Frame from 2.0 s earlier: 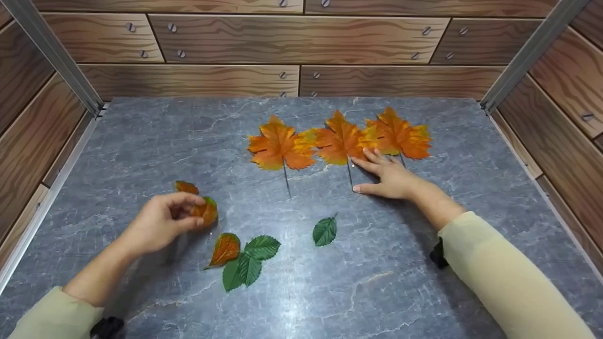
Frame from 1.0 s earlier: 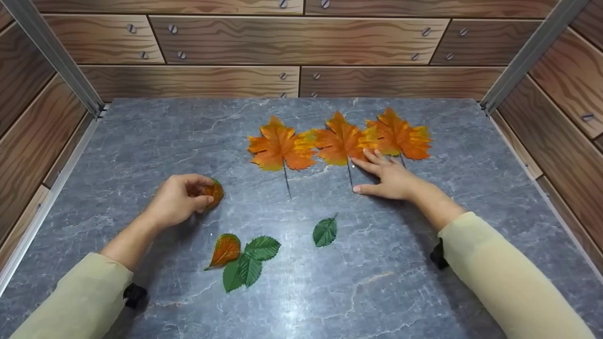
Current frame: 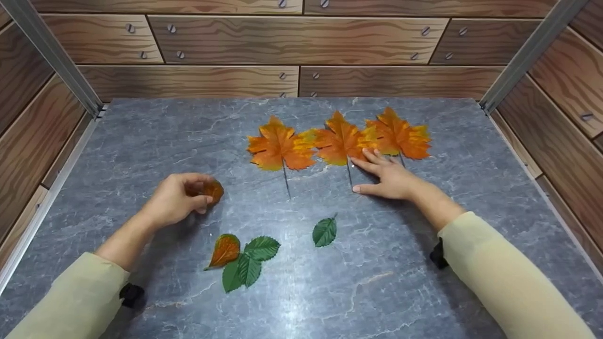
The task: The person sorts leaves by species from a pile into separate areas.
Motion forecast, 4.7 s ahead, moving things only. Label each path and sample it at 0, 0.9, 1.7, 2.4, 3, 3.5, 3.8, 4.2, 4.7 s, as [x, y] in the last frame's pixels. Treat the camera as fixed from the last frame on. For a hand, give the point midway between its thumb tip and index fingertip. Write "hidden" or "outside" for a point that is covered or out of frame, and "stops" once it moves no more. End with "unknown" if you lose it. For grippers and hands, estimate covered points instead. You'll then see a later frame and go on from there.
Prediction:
small orange leaf: [225, 250] [225, 250] [226, 250] [225, 248] [239, 206] [247, 188] stops
left hand: [224, 194] [230, 248] [234, 253] [233, 249] [247, 210] [257, 191] [259, 191] [256, 192] [250, 193]

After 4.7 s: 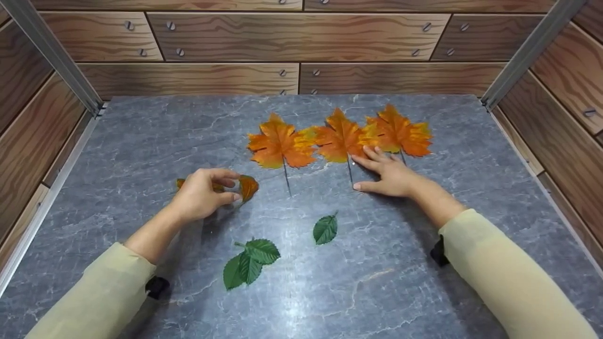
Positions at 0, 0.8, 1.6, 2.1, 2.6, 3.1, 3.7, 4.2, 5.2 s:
green serrated leaf: [325, 230] [325, 230] [325, 230] [325, 230] [325, 230] [325, 230] [325, 230] [326, 229] [362, 190]
left hand: [251, 190] [257, 206] [259, 212] stops

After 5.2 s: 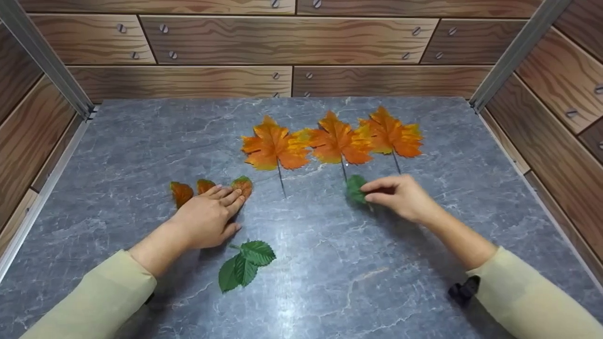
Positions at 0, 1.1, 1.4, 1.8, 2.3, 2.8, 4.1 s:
green serrated leaf: [356, 190] [374, 200] [373, 201] stops
right hand: [369, 199] [382, 211] [382, 211] [383, 210] [385, 206] [381, 218] [271, 263]

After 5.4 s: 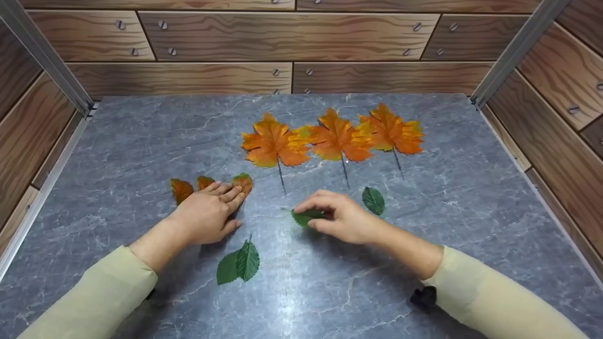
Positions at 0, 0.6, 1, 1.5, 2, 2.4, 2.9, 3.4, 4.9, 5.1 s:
green serrated leaf: [307, 218] [339, 196] [351, 189] [343, 196] [344, 201] stops
right hand: [311, 222] [346, 200] [358, 186] [354, 196] [354, 201] [354, 201] [358, 196] [374, 201] [382, 213] unknown

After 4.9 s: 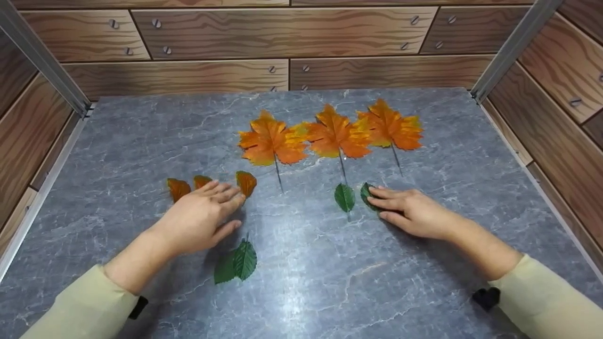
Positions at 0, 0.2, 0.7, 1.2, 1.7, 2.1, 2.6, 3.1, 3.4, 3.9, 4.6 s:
green serrated leaf: [244, 260] [244, 260] [244, 260] [245, 259] [244, 258] [244, 258] [241, 252] [245, 224] [254, 210] [272, 196] [291, 182]
left hand: [254, 214] [255, 227] [257, 250] [262, 255] [261, 255] [259, 256] [261, 256] [262, 230] [270, 214] [287, 197] [309, 182]

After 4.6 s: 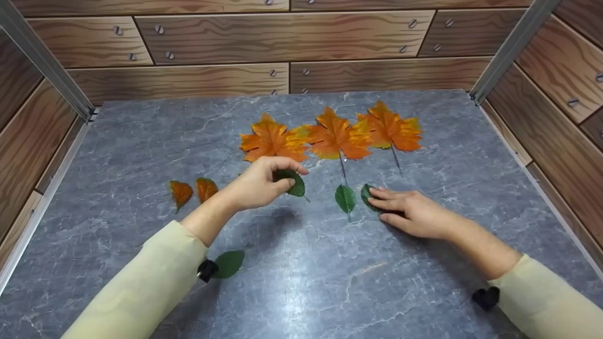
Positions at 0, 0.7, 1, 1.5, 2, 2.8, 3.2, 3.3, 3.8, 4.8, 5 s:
green serrated leaf: [292, 184] [314, 197] [320, 201] stops
left hand: [310, 183] [326, 198] [333, 199] [336, 201] [338, 199] [313, 206] [271, 235] [264, 241] [257, 252] [256, 257] [255, 259]

